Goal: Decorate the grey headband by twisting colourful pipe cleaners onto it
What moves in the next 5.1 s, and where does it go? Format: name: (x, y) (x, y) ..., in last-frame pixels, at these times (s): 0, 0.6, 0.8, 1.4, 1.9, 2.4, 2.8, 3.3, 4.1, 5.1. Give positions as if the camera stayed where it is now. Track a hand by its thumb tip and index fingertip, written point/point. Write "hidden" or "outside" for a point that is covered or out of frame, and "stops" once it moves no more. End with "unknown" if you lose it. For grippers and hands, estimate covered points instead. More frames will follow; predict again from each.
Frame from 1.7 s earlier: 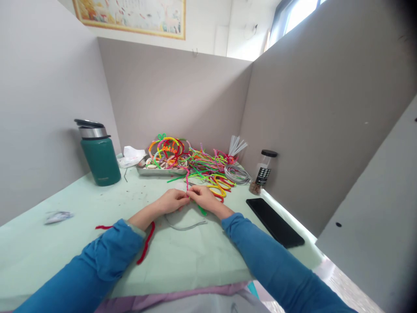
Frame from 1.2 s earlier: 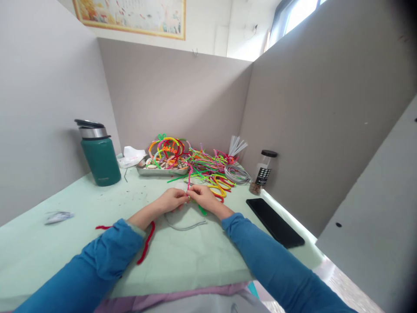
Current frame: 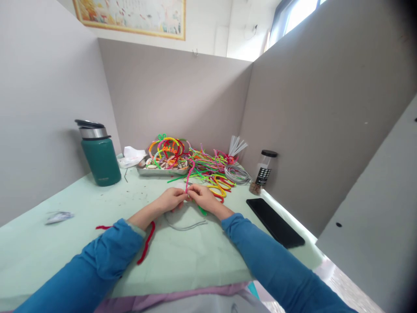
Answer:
pink pipe cleaner: (189, 175) (194, 174) (196, 174) (198, 174) (198, 173) (197, 176) (199, 176) stops
right hand: (189, 193)/(188, 196) (187, 193)/(186, 193) (188, 193)/(188, 196) (189, 192)/(189, 197) (188, 193)/(189, 198) (190, 193)/(189, 198) (189, 192)/(190, 196) (190, 192)/(192, 196) (191, 189)/(193, 193) (193, 185)/(195, 191)

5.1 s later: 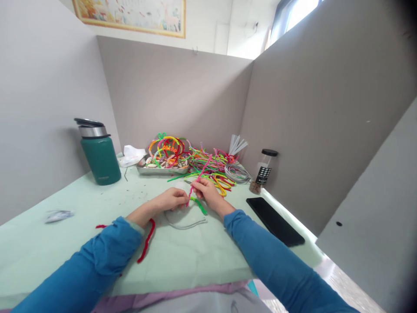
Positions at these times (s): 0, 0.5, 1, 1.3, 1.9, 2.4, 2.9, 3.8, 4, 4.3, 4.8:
pink pipe cleaner: (201, 174) (201, 172) (201, 170) (203, 173) (210, 180) (212, 176) (212, 174) (209, 176) (209, 175) (209, 174) (208, 172)
left hand: (193, 199)/(187, 205) (192, 197)/(185, 206) (192, 203)/(185, 210) (192, 202)/(185, 210) (193, 197)/(187, 203) (190, 192)/(185, 199) (181, 192)/(180, 195) (185, 194)/(185, 198) (187, 194)/(183, 200) (189, 194)/(183, 201) (190, 195)/(183, 203)

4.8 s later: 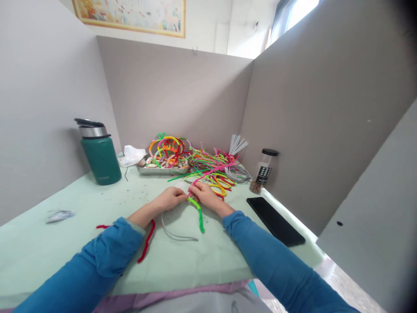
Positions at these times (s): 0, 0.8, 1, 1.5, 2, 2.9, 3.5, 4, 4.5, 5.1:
pink pipe cleaner: (208, 172) (205, 171) (205, 171) (205, 171) (204, 171) (204, 170) (202, 169) (202, 169) (202, 168) (198, 166)

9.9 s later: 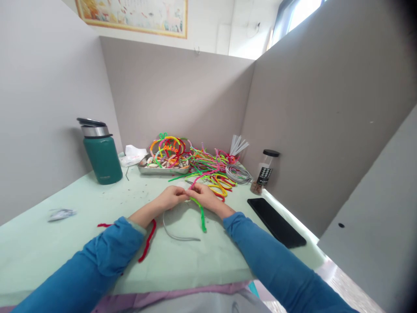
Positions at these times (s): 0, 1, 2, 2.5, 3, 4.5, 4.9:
pink pipe cleaner: (204, 174) (207, 183) (207, 183) (207, 183) (208, 183) (213, 186) (214, 187)

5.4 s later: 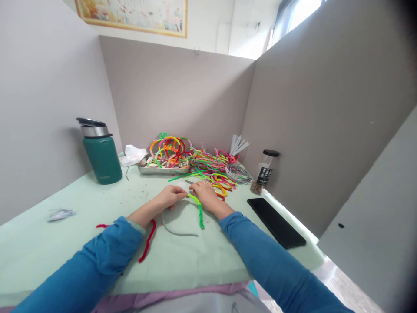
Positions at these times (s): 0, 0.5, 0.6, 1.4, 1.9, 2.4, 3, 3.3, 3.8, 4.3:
pink pipe cleaner: (214, 188) (214, 188) (214, 188) (213, 184) (208, 178) (206, 167) (206, 166) (206, 166) (207, 168) (210, 175)

